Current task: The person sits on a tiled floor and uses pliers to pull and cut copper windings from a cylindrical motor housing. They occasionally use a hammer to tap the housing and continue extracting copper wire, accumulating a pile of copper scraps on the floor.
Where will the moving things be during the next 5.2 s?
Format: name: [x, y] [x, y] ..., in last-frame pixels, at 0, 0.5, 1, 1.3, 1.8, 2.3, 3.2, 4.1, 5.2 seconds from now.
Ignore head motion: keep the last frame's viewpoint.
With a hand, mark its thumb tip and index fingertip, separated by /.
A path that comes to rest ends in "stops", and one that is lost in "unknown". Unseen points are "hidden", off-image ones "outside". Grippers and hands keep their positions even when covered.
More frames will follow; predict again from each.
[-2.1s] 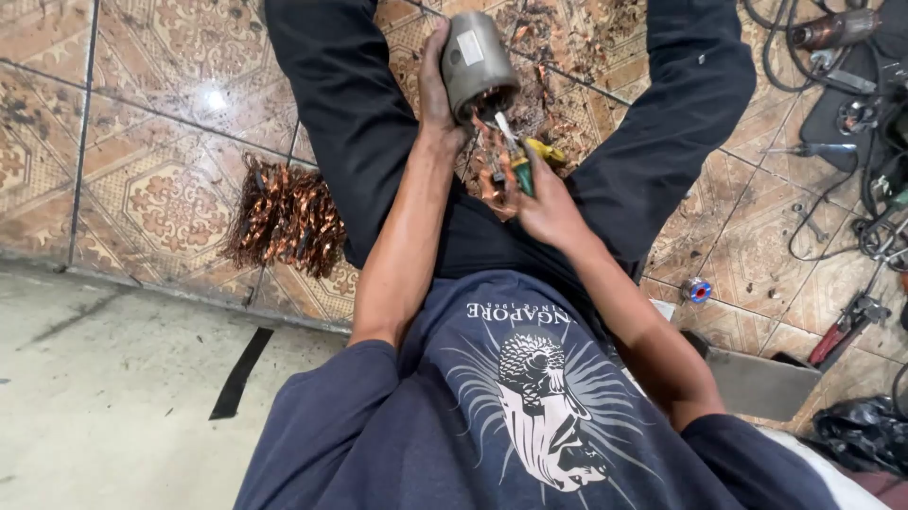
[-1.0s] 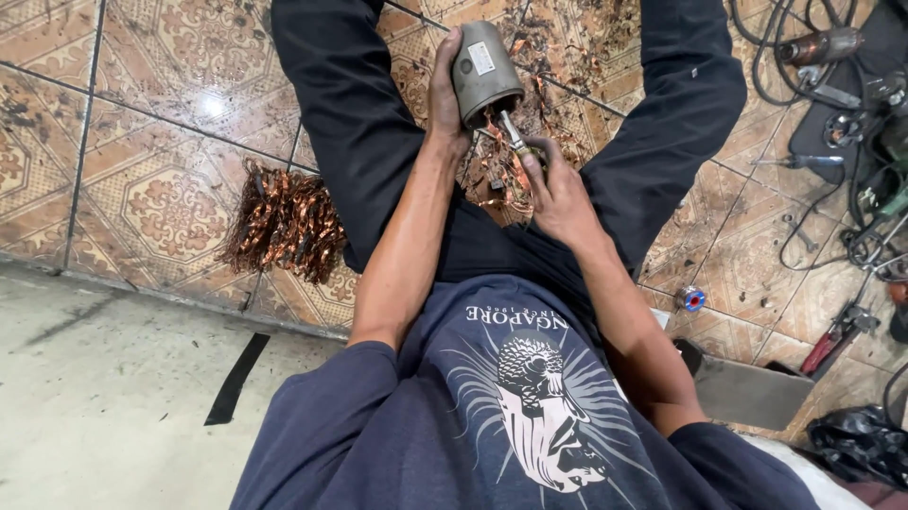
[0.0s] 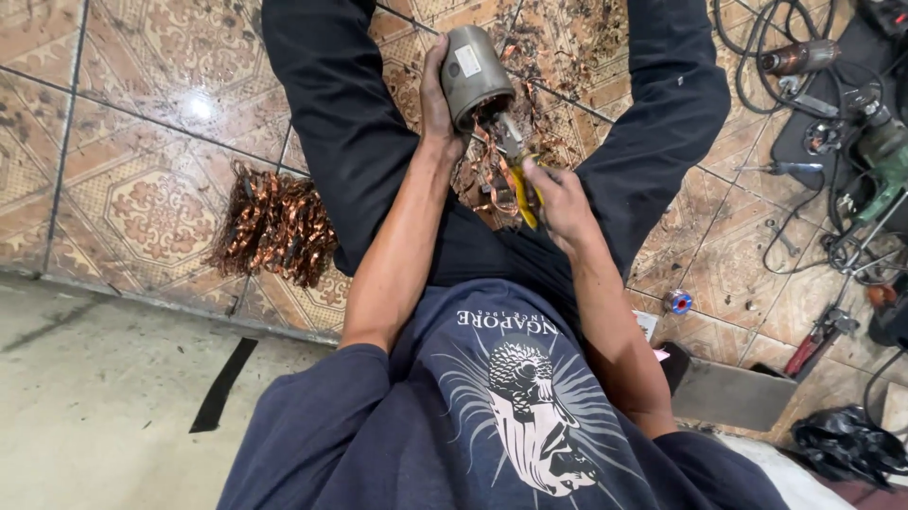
yellow and green pliers: [519, 167] [515, 158] [522, 151] [508, 141] [513, 127] [505, 126] [511, 147] [495, 139] [503, 134]
loop of copper winding wire: [494, 170] [501, 178] [509, 164] [490, 183] [493, 160] [487, 163] [498, 161] [485, 185] [496, 151]
left hand: [443, 44]/[457, 49] [458, 46]/[474, 48] [478, 53]/[471, 47] [462, 45]/[468, 60] [451, 44]/[463, 40] [447, 37]/[455, 35] [463, 43]/[466, 42] [453, 41]/[458, 48] [460, 38]/[473, 40]
right hand: [523, 161]/[533, 189] [524, 141]/[554, 173] [527, 133]/[533, 170] [498, 153]/[508, 176] [506, 133]/[520, 169] [493, 132]/[512, 167] [519, 127]/[519, 143] [490, 143]/[490, 150] [504, 117]/[491, 139]

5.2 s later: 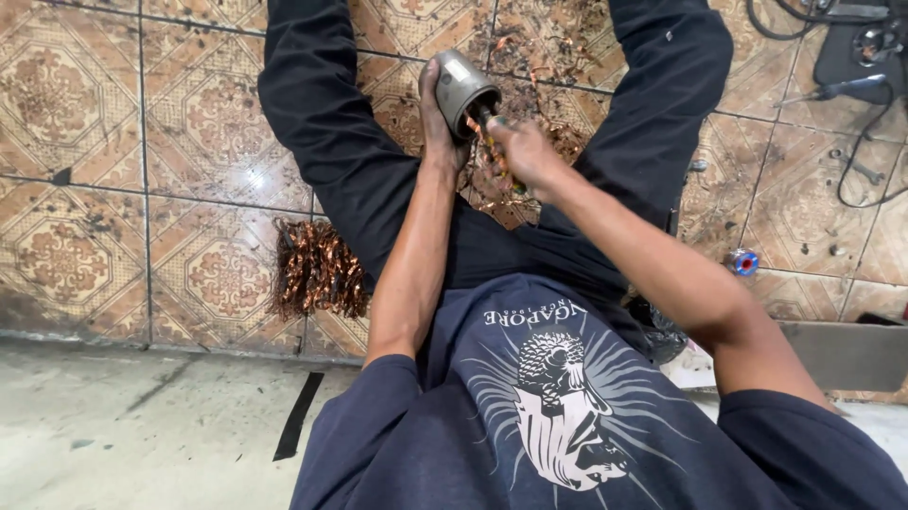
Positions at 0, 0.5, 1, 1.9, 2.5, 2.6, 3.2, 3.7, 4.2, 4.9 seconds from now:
yellow and green pliers: [494, 139] [501, 156] [504, 149] [506, 160] [491, 153] [490, 151] [501, 137] [501, 157] [504, 158] [511, 157]
loop of copper winding wire: [491, 156] [485, 170] [490, 168] [494, 189] [504, 209] [503, 210] [504, 162] [480, 170] [487, 174] [505, 193]
left hand: [432, 64]/[448, 61] [421, 63]/[441, 61] [433, 65]/[440, 60] [454, 72]/[463, 72] [448, 66]/[449, 65] [442, 65]/[458, 69] [444, 64]/[456, 64] [413, 69]/[427, 59] [424, 68]/[436, 62] [452, 72]/[463, 65]
right hand: [489, 123]/[484, 146] [501, 136]/[542, 147] [509, 124]/[511, 143] [506, 167]/[498, 169] [501, 177]/[504, 178] [496, 174]/[509, 173] [497, 151]/[496, 163] [487, 163]/[522, 167] [510, 170]/[497, 183] [501, 160]/[498, 172]

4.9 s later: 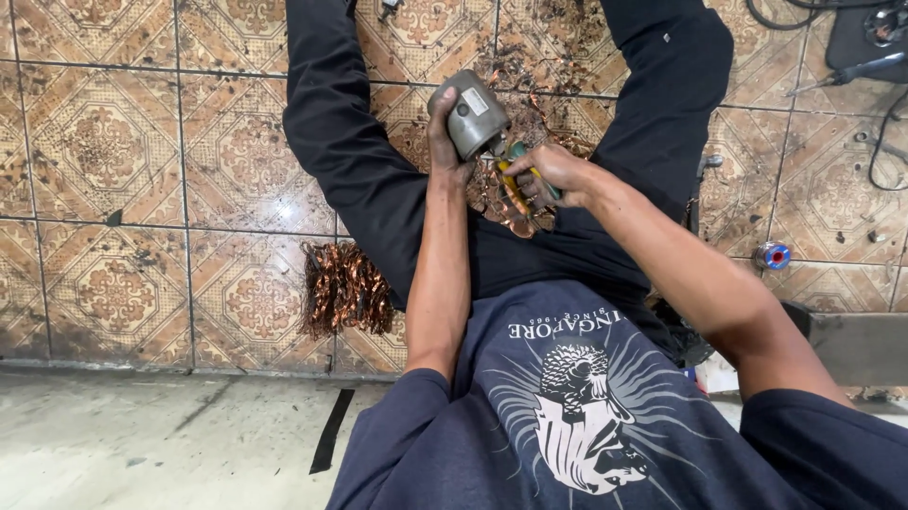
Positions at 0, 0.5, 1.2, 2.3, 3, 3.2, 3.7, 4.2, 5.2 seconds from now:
grey cylindrical motor housing: [471, 113] [465, 117] [467, 122] [461, 112] [468, 122] [468, 123] [465, 113] [465, 83] [465, 83]
yellow and green pliers: [515, 167] [504, 168] [493, 167] [518, 160] [575, 106] [542, 127] [529, 109] [531, 120] [531, 120]
yellow-handled screwdriver: [550, 168] [550, 168] [550, 168] [550, 168] [550, 168] [550, 168] [550, 168] [530, 163] hidden
loop of copper winding wire: [512, 201] [512, 206] [514, 224] [497, 178] [484, 148] [479, 147] [471, 115] [461, 84] [461, 84]
left hand: [453, 92]/[464, 85] [445, 93]/[459, 91] [449, 89]/[454, 91] [421, 96]/[445, 87] [432, 109]/[465, 99] [433, 108]/[459, 103] [433, 93]/[461, 99] [426, 98]/[433, 122] [476, 102]/[476, 115]
right hand: [506, 171]/[504, 182] [495, 178]/[497, 182] [506, 189]/[511, 195] [500, 169]/[524, 152] [559, 116]/[558, 113] [531, 144]/[540, 122] [536, 125]/[536, 85] [547, 168]/[550, 159] unknown

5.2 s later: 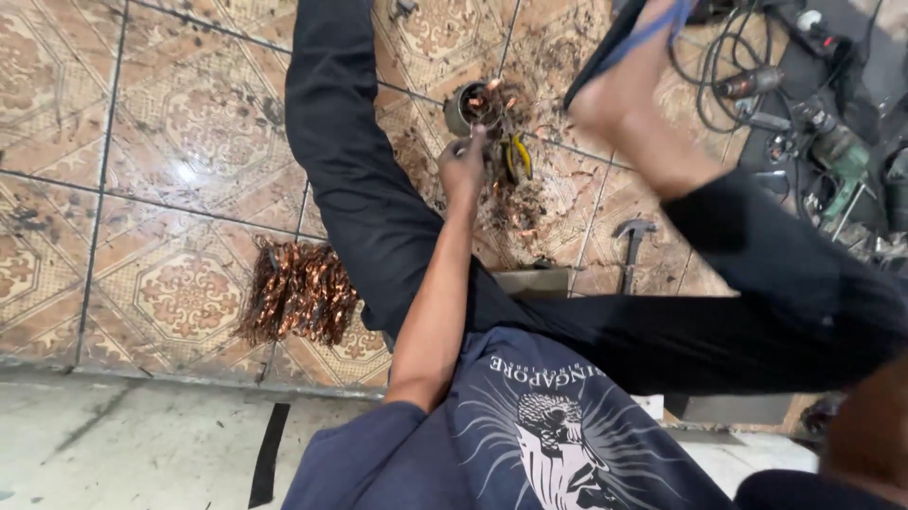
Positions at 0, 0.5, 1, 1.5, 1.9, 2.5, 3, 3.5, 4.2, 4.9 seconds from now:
yellow-handled screwdriver: hidden hidden hidden [570, 31] [550, 14] [519, 43] [515, 24] [510, 3] [531, 26] [527, 30]
claw hammer: [633, 248] [633, 248] [633, 248] [633, 248] [633, 248] [633, 248] [633, 248] [639, 247] [681, 228] [713, 117]
left hand: [487, 131]/[479, 141] [460, 164]/[457, 163] [466, 176]/[465, 174] [452, 137]/[448, 137] [452, 119]/[450, 124] [452, 32]/[452, 22] [541, 37]/[538, 38] outside/[527, 22] [564, 28]/[538, 50] [557, 28]/[537, 51]

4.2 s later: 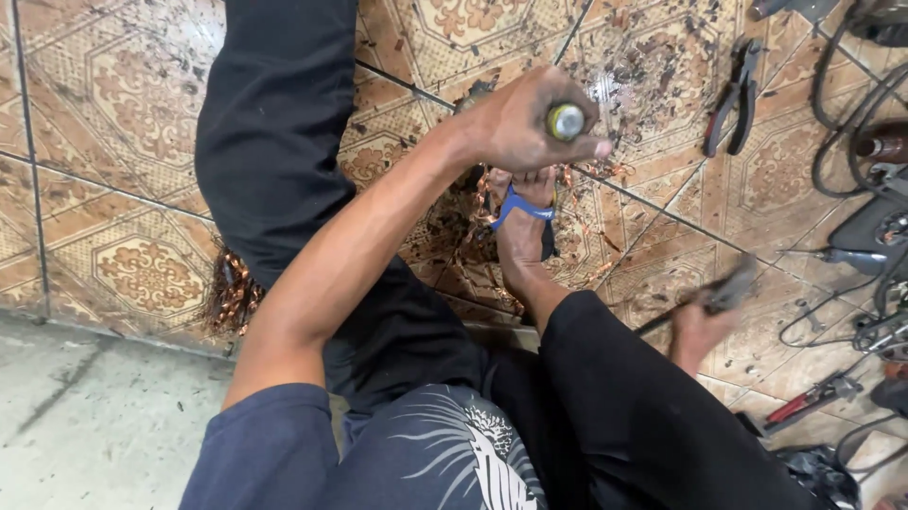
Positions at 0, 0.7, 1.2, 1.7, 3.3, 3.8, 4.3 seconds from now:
yellow-handled screwdriver: [565, 122] [561, 120] [564, 126] [561, 124] [552, 132] [559, 131] [544, 126]
claw hammer: [709, 297] [819, 182] [714, 118] [846, 162] [742, 185] [760, 153] [816, 104]
left hand: [609, 149]/[568, 153] [603, 137]/[567, 150] [604, 141]/[586, 149] [606, 141]/[569, 154] [579, 156]/[561, 159] [574, 158]/[558, 155] [594, 145]/[554, 151]
right hand: [506, 184]/[522, 154] [512, 198]/[525, 164] [698, 163]/[703, 152] [765, 255]/[803, 202] [687, 192]/[706, 184] [678, 195]/[641, 143] [804, 99]/[776, 115]

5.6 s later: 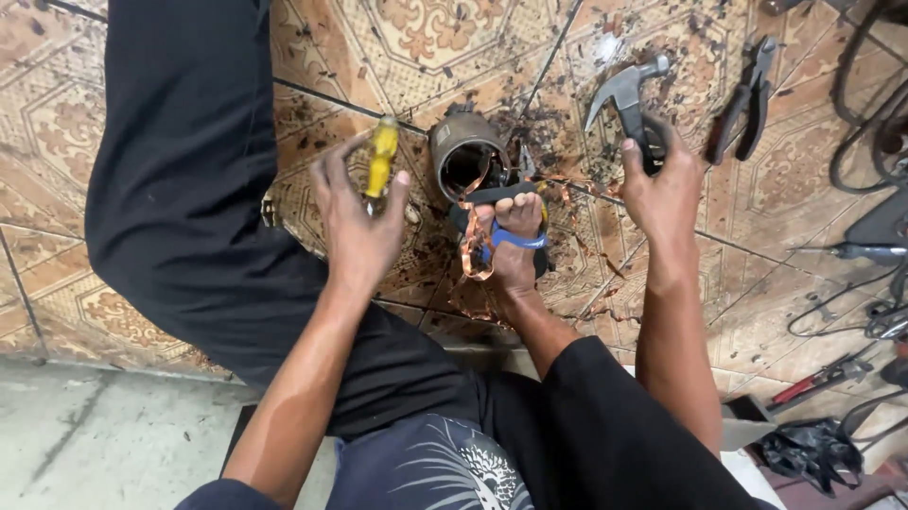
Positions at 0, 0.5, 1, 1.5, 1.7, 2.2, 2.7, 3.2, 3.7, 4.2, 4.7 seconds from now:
yellow-handled screwdriver: [380, 163] [411, 141] [411, 141] [411, 141] [408, 140] [346, 85] [527, 136] [528, 152] [506, 138] [527, 157] [530, 207]
claw hammer: [631, 113] [624, 125] [629, 131] [647, 126] [648, 133] [649, 123] [662, 127] [660, 121] [651, 120] [650, 121] [818, 217]
loop of copper winding wire: [472, 241] [479, 242] [431, 231] [440, 248] stops
left hand: [406, 181]/[370, 148] [493, 209]/[441, 206] [463, 211]/[431, 193] [418, 157]/[370, 131] [391, 152]/[386, 110] [386, 108]/[362, 71] [496, 165]/[521, 134] [491, 176]/[533, 152] [527, 171]/[519, 174] [579, 180]/[527, 185] [582, 220]/[551, 227]
right hand: [625, 144]/[638, 116] [624, 148]/[631, 122] [628, 157]/[634, 134] [654, 155]/[657, 136] [653, 163]/[658, 145] [656, 154]/[658, 138] [668, 155]/[671, 139] [667, 150]/[671, 133] [660, 147]/[663, 132] [657, 148]/[660, 134] [808, 238]/[791, 254]

